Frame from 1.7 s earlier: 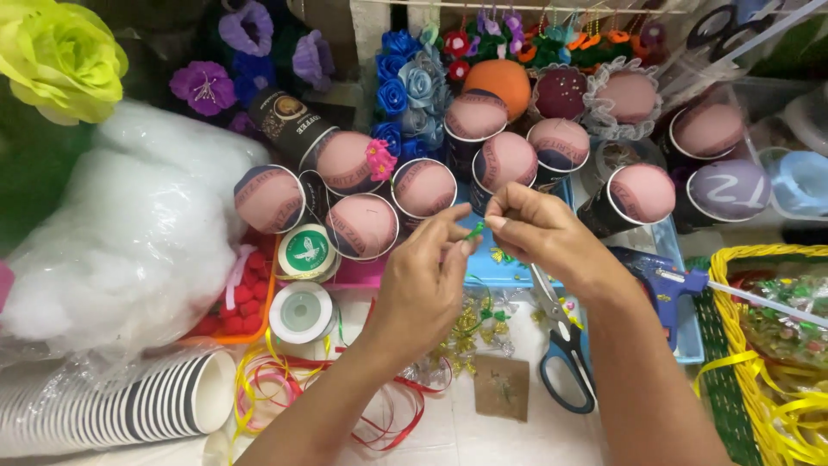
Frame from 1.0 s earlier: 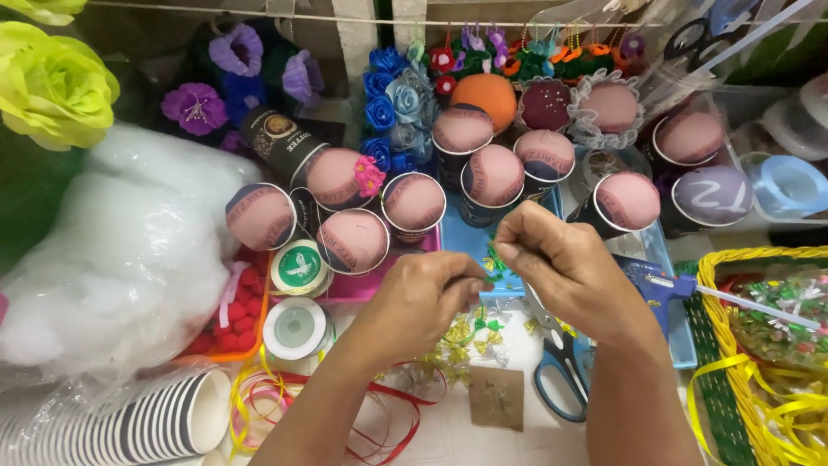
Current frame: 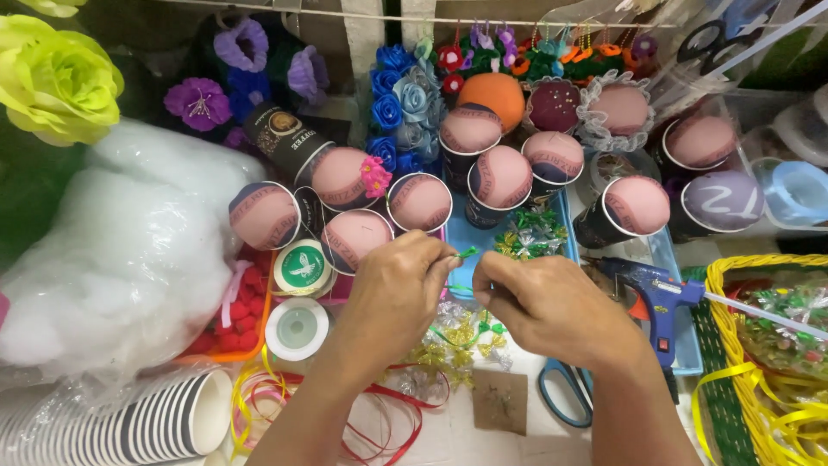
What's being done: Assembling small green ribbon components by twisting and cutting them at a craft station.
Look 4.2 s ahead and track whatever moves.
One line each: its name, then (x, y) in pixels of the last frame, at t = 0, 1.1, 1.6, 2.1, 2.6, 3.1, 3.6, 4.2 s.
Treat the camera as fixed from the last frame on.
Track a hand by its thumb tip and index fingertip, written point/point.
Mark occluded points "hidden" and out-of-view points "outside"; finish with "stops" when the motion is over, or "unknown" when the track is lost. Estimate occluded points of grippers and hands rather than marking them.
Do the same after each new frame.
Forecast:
thin green ribbon with small bow: (466, 255) (481, 273) (488, 304) (477, 301) (467, 240) (477, 254) (481, 253) (479, 266)
left hand: (456, 263)/(452, 273) (459, 276)/(469, 286) (466, 293)/(478, 303) (470, 299)/(467, 302) (456, 247)/(458, 248) (462, 255)/(472, 244) (467, 253)/(476, 247) (469, 258)/(477, 263)
right hand: (488, 296)/(492, 296) (485, 277)/(480, 285) (485, 273)/(484, 281) (490, 284)/(488, 289) (473, 287)/(448, 279) (473, 274)/(480, 303) (509, 244)/(487, 244) (491, 252)/(491, 266)

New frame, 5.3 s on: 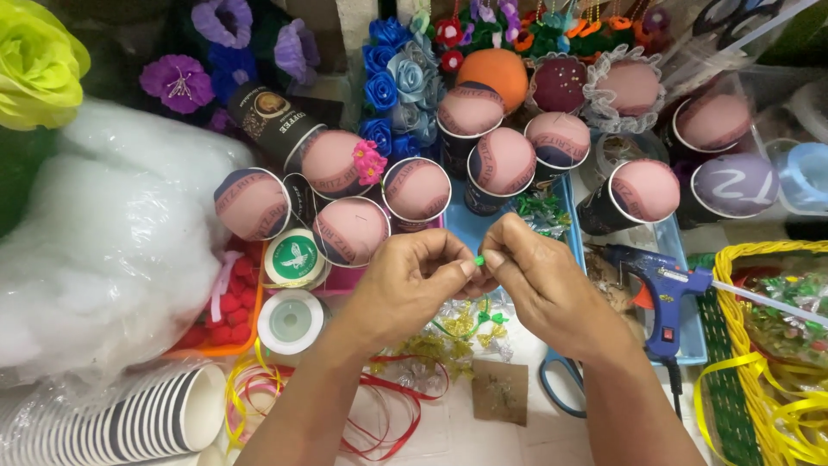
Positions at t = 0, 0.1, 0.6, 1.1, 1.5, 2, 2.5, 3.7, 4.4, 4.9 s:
thin green ribbon with small bow: (480, 261) (479, 261) (480, 256) (464, 228) (460, 228) (462, 238) (460, 278) (440, 296) (446, 292) (460, 303)
left hand: (473, 265)/(480, 272) (476, 266)/(485, 271) (473, 256)/(478, 260) (454, 232)/(459, 227) (452, 232)/(461, 235) (458, 241)/(471, 235) (469, 267)/(476, 248) (443, 278)/(448, 281) (437, 284)/(444, 274) (454, 317)/(458, 311)
right hand: (490, 248)/(487, 262) (491, 247)/(488, 261) (491, 245)/(479, 252) (470, 259)/(458, 250) (479, 250)/(468, 260) (487, 249)/(474, 259) (496, 245)/(485, 258) (465, 274)/(450, 261) (464, 277)/(463, 285) (507, 240)/(498, 245)

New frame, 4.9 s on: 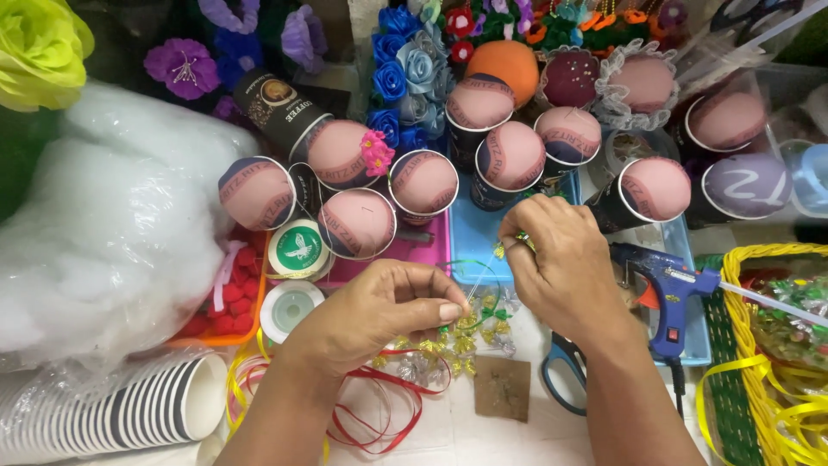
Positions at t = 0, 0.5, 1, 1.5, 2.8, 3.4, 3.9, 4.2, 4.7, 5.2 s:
thin green ribbon with small bow: (466, 298) (457, 297) (439, 308) (437, 310) (432, 292) (431, 275) (451, 281) (454, 283) (448, 293) (443, 286)
left hand: (459, 312)/(464, 306) (446, 291)/(454, 290) (446, 287)/(453, 288) (445, 291)/(453, 289) (428, 273)/(429, 271) (422, 254)/(430, 247) (440, 270)/(448, 257) (444, 275)/(453, 261) (447, 282)/(456, 273) (440, 274)/(448, 265)
right hand: (515, 236)/(506, 240) (512, 246)/(501, 235) (473, 285)/(460, 270) (480, 273)/(468, 276) (548, 231)/(533, 232) (536, 242)/(529, 219) (459, 281)/(448, 272) (481, 268)/(478, 276) (477, 274)/(463, 262) (486, 259)/(460, 237)

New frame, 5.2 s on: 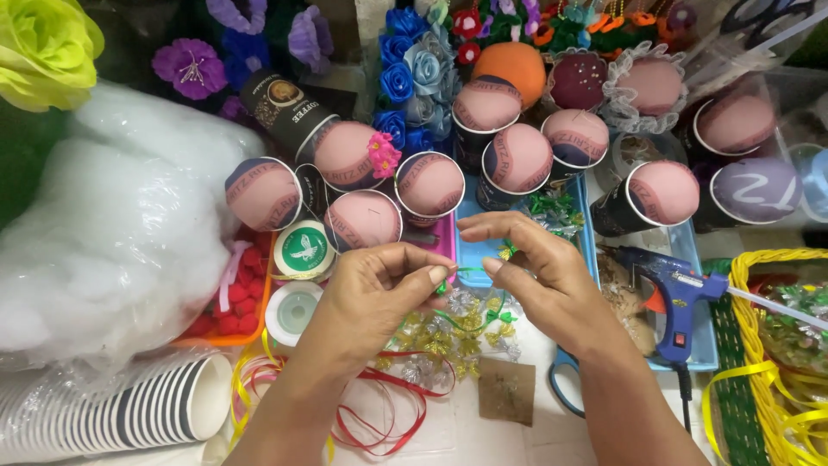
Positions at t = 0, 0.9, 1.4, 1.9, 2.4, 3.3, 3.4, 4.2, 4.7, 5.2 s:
thin green ribbon with small bow: (446, 285) (437, 281) (436, 279) (428, 274) (429, 277) (453, 287) (464, 291) (467, 293) (457, 277) (465, 287)
blue and black handled scissors: (563, 368) (566, 332) (569, 334) (601, 333) (523, 317) (564, 310) (559, 320) (563, 364) stops
left hand: (444, 273)/(452, 264) (422, 262)/(435, 258) (420, 259)/(435, 254) (416, 253)/(430, 249) (426, 262)/(438, 259) (444, 267)/(454, 264) (457, 273)/(467, 273) (465, 282)/(476, 276) (450, 265)/(462, 258) (455, 273)/(466, 264)
right hand: (490, 258)/(464, 236) (574, 374)/(578, 320) (576, 382)/(573, 317) (618, 393)/(630, 318) (540, 361)/(557, 293) (575, 354)/(597, 318) (561, 357)/(584, 326) (491, 289)/(480, 267) (481, 275)/(479, 281) (470, 270)/(467, 265)

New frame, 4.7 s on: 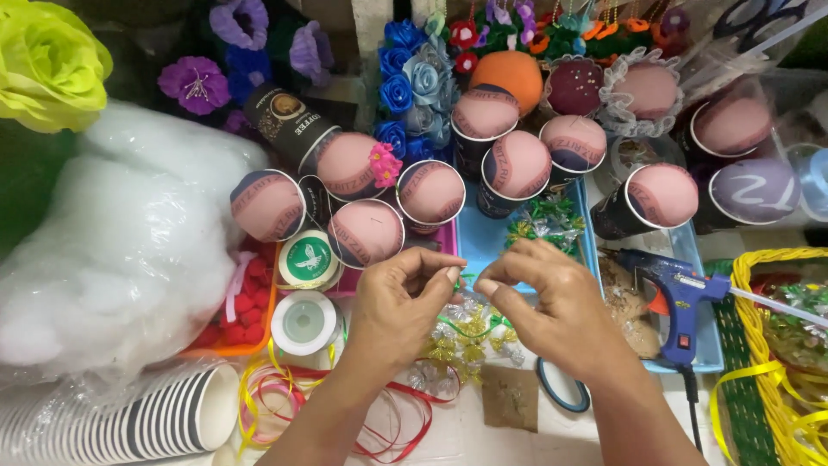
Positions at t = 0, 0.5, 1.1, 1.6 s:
thin green ribbon with small bow: (462, 283) (470, 294) (473, 298) (471, 301)
left hand: (455, 272)/(466, 265) (460, 280)/(470, 270) (472, 282)/(480, 277) (470, 282)/(479, 274)
right hand: (486, 281)/(484, 287) (474, 276)/(471, 272) (488, 276)/(487, 279) (477, 280)/(472, 273)

